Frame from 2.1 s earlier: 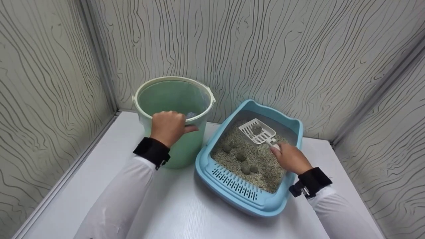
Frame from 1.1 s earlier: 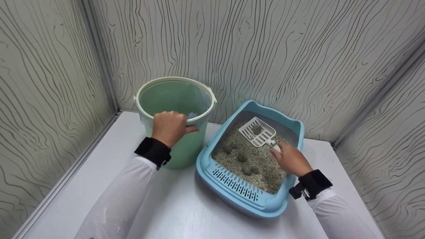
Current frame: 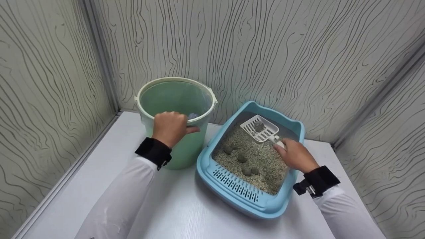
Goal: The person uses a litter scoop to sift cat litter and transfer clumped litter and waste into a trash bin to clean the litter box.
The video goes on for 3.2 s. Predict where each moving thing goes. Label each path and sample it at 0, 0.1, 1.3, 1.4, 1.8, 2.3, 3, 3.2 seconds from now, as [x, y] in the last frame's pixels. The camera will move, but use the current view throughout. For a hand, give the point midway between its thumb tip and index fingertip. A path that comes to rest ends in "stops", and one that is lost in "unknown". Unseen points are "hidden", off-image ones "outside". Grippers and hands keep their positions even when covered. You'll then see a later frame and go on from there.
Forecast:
white slotted litter scoop: [261, 129] [261, 128] [255, 106] [252, 101] [224, 86] [200, 89] [200, 90] [205, 85]
gray litter clump: [259, 127] [259, 125] [252, 104] [249, 97] [222, 84] [191, 100] hidden hidden
right hand: [282, 154] [282, 152] [278, 132] [275, 126] [248, 111] [225, 104] [225, 109] [228, 108]

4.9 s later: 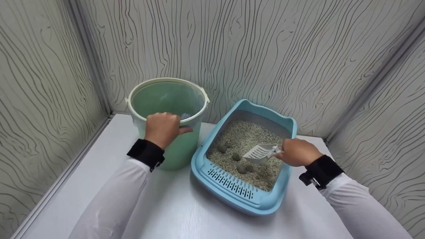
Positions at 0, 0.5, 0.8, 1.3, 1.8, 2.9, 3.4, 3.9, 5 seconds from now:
white slotted litter scoop: [261, 153] [263, 168] [261, 170] [258, 166] [254, 160] [249, 147] [245, 146] [246, 140] [256, 127]
gray litter clump: [250, 168] [250, 168] [250, 168] [246, 163] [243, 157] [243, 143] [240, 142] [238, 139] [245, 124]
right hand: [285, 163] [285, 172] [284, 172] [279, 171] [274, 168] [266, 162] [260, 159] [261, 160] [273, 147]

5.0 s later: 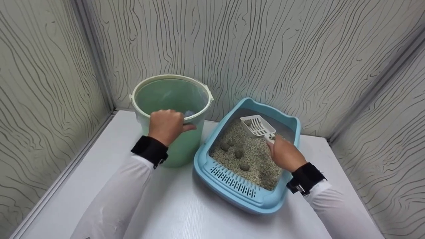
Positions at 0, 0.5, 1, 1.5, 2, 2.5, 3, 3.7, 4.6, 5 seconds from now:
white slotted litter scoop: [259, 126] [260, 124] [258, 128] [257, 130] [253, 135] [251, 132] [256, 129] [253, 128] [254, 125] [255, 120]
gray litter clump: [248, 123] [254, 126] [250, 130] [249, 134] [245, 137] [247, 134] [248, 130] [246, 132] [246, 128] [248, 124]
right hand: [276, 146] [278, 146] [277, 149] [276, 154] [273, 155] [273, 155] [274, 151] [273, 152] [275, 146] [277, 143]

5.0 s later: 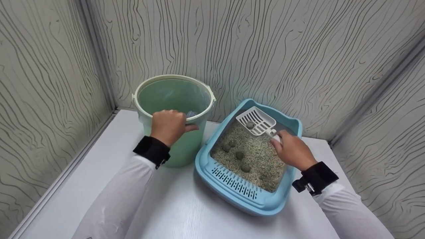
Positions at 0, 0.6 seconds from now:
white slotted litter scoop: [258, 121] [265, 106]
gray litter clump: [250, 125] [257, 109]
right hand: [279, 145] [287, 130]

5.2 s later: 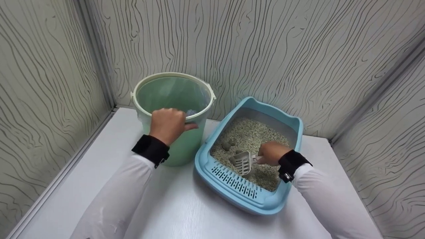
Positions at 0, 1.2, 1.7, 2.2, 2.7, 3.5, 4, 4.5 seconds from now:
white slotted litter scoop: [244, 163] [251, 146] [259, 129] [259, 128] [257, 135] [259, 134] stops
gray litter clump: [234, 160] [246, 140] [259, 125] [260, 124] [255, 134] [254, 134] [253, 135] [251, 136]
right hand: [266, 169] [279, 161] [282, 151] stops

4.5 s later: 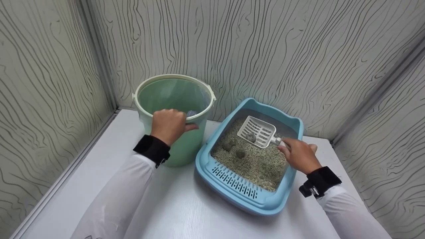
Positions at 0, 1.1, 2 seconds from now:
white slotted litter scoop: [258, 132] [254, 130] [234, 88]
gray litter clump: [251, 137] [249, 134] [227, 94]
right hand: [285, 153] [283, 150] [262, 110]

